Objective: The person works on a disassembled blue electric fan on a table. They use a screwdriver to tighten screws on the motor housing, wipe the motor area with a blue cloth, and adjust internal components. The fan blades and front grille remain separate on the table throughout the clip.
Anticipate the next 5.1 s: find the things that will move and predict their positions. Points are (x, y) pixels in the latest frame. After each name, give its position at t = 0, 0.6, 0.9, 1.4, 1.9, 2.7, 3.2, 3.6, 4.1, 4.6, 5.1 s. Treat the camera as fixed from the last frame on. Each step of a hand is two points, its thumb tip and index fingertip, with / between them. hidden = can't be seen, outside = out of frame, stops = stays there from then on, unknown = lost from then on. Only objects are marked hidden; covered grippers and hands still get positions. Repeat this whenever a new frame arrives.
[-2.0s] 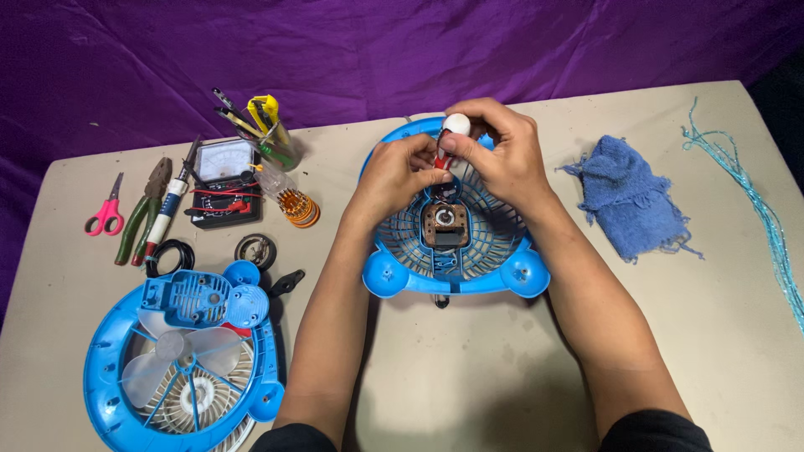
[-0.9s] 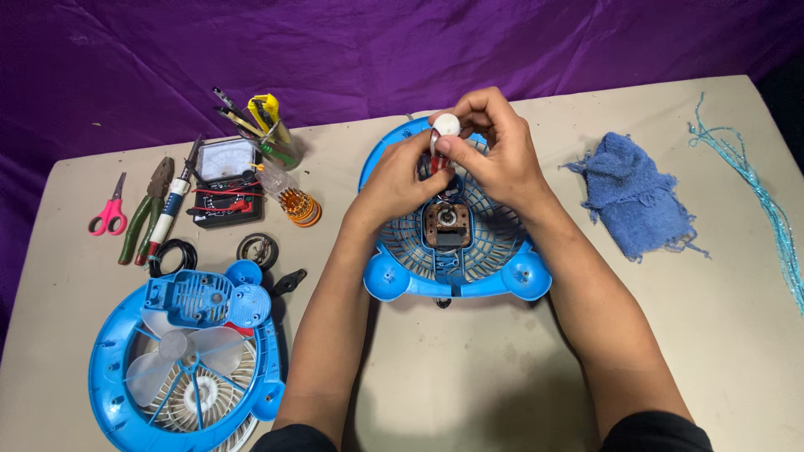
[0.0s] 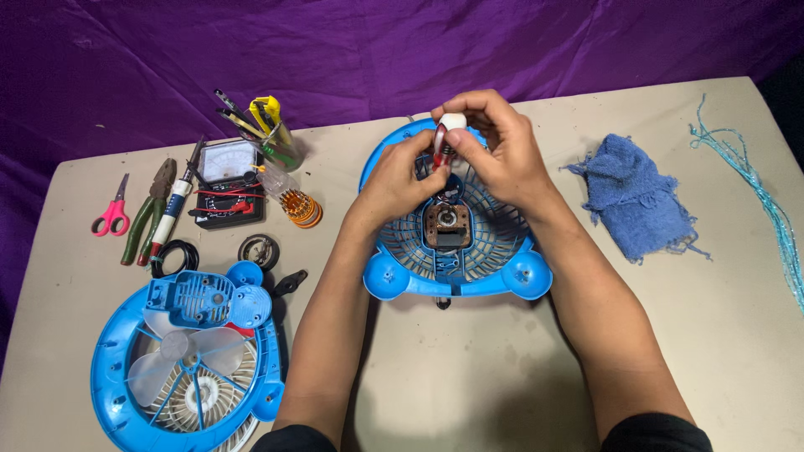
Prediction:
red and white screwdriver: (442, 151) (439, 150) (440, 156) (439, 157) (438, 152) (442, 152) (445, 142) (589, 118) (552, 188) (546, 196) (546, 178)
left hand: (449, 172)/(445, 145) (446, 174)/(441, 146) (454, 174)/(428, 152) (455, 171)/(436, 148) (449, 171)/(432, 148) (445, 175)/(429, 157) (444, 168)/(442, 149) (435, 162)/(438, 149) (417, 180)/(421, 175) (427, 190)/(430, 175) (431, 183)/(433, 176)
right hand: (449, 133)/(447, 104) (446, 129)/(440, 101) (435, 146)/(435, 117) (429, 152)/(429, 114) (445, 141)/(434, 99) (443, 146)/(435, 103) (457, 132)/(448, 86) (596, 55)/(593, 24) (524, 153)/(535, 136) (521, 162)/(530, 144) (460, 154)/(458, 142)

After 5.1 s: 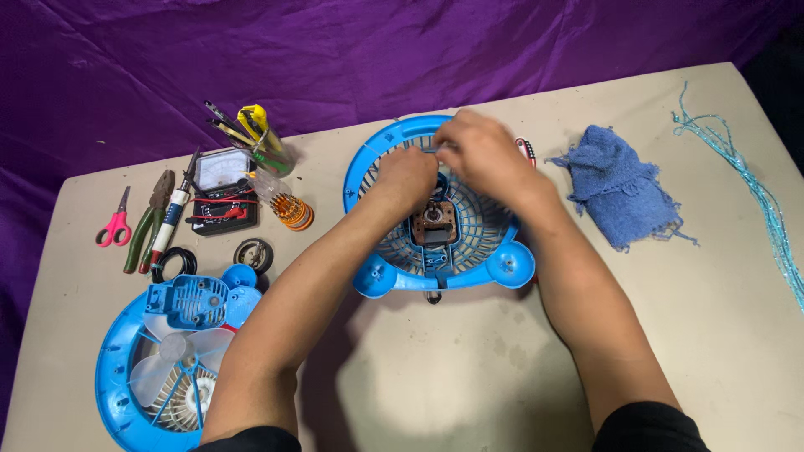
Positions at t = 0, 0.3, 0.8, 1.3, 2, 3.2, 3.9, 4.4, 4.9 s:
right hand: (443, 152)/(440, 141) (449, 180)/(447, 178) (447, 177)/(442, 172) (446, 171)/(442, 162) (437, 156)/(441, 159) stops

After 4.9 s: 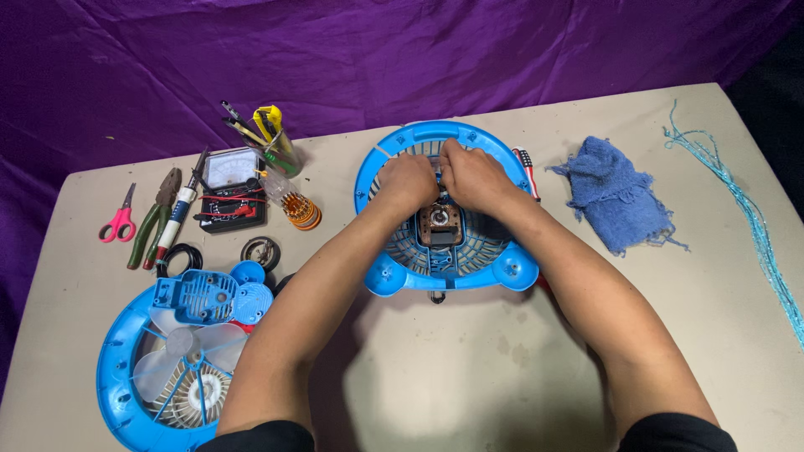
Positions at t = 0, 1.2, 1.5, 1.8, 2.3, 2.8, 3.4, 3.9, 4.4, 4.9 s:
small dark screw: hidden hidden hidden hidden hidden (419, 139) (329, 163) (317, 208) (309, 239) (303, 263)
left hand: (426, 189)/(419, 175) (426, 198)/(424, 179) (426, 189)/(422, 173) (432, 181)/(431, 173) (430, 171)/(430, 167) (408, 135)/(420, 153) (319, 181)/(318, 181) (214, 259)/(213, 251) (271, 258)/(276, 256) (271, 241)/(277, 240)
right hand: (444, 163)/(447, 161) (443, 145)/(445, 151) (442, 143)/(443, 150) (443, 145)/(444, 151) (449, 136)/(448, 140) (451, 127)/(439, 137) (361, 167)/(353, 171) (242, 246)/(244, 242) (304, 257)/(304, 244) (285, 236)/(289, 224)

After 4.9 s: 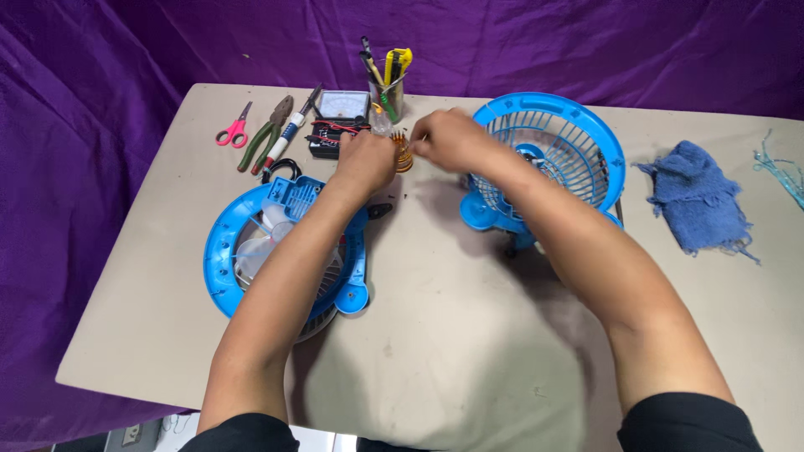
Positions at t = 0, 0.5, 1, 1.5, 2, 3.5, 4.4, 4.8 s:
blue fan housing with motor: (543, 171) (540, 174) (536, 176) (548, 158) (542, 163) (562, 175) stops
left hand: (386, 160)/(388, 162) (489, 125)/(462, 111) (492, 137)/(500, 133) (482, 121)/(498, 115) (489, 103)/(494, 103) (531, 106)/(529, 110) stops
right hand: (413, 148)/(416, 142) (616, 125)/(628, 114) (610, 163)/(606, 155) (645, 139)/(627, 132) (640, 139)/(626, 127) (570, 153)/(576, 140) (578, 143)/(579, 122) (570, 149)/(571, 125)

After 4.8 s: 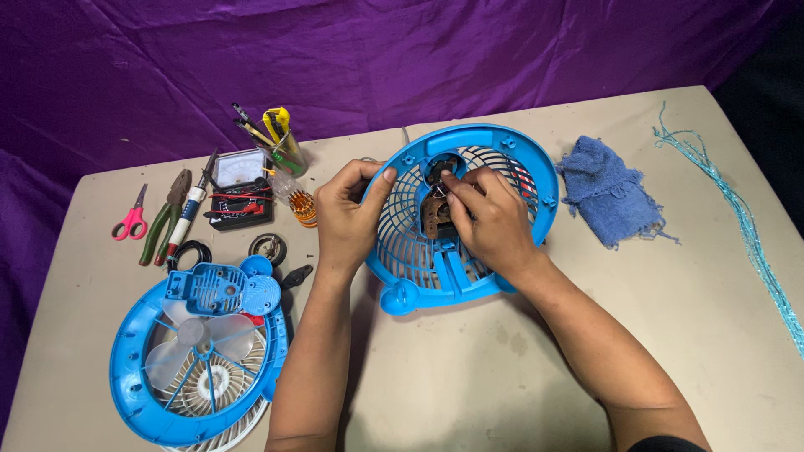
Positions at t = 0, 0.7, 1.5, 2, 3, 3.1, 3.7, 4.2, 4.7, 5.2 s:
blue fan housing with motor: (460, 216) (456, 214) (447, 210) (447, 208) (439, 203) (431, 200) (434, 219) (446, 222) (442, 216) (438, 218)
left hand: (391, 171)/(393, 174) (385, 171)/(387, 174) (367, 164)/(371, 170) (368, 162)/(372, 167) (360, 160)/(364, 168) (350, 158)/(356, 166) (358, 176)/(364, 186) (409, 172)/(407, 166) (421, 199)/(417, 191) (417, 190)/(415, 185)
right hand: (451, 197)/(443, 173) (451, 195)/(449, 165) (546, 134)/(521, 132) (518, 188)/(535, 176) (524, 189)/(536, 180) (532, 170)/(540, 169) (492, 215)/(496, 212) (502, 212)/(524, 231) (519, 194)/(527, 203) (508, 203)/(517, 207)

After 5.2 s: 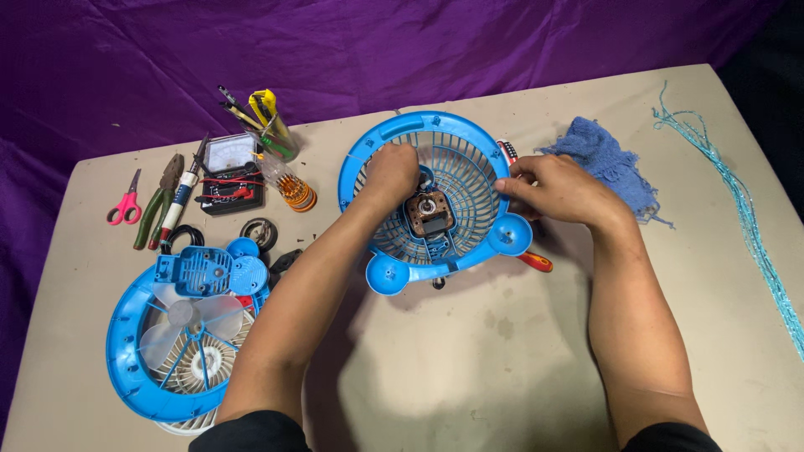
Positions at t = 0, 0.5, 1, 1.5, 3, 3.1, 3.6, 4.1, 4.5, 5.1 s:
blue fan housing with motor: (427, 201) (424, 202) (425, 203) (426, 202) (427, 204) (425, 204) (427, 204) (425, 206) (427, 203) (417, 171)
left hand: (409, 171)/(407, 166) (408, 175)/(410, 172) (409, 187)/(411, 177) (424, 162)/(419, 159) (407, 200)/(407, 179) (407, 202)/(408, 180) (408, 194)/(404, 185) (403, 179)/(402, 179) (404, 178)/(404, 178) (400, 115)/(422, 107)
right hand: (498, 185)/(509, 189) (490, 191)/(505, 195) (493, 195)/(504, 192) (493, 197)/(506, 196) (494, 196)/(506, 195) (493, 198)/(505, 197) (494, 198)/(504, 196) (495, 201)/(507, 199) (491, 179)/(486, 176) (487, 197)/(496, 168)

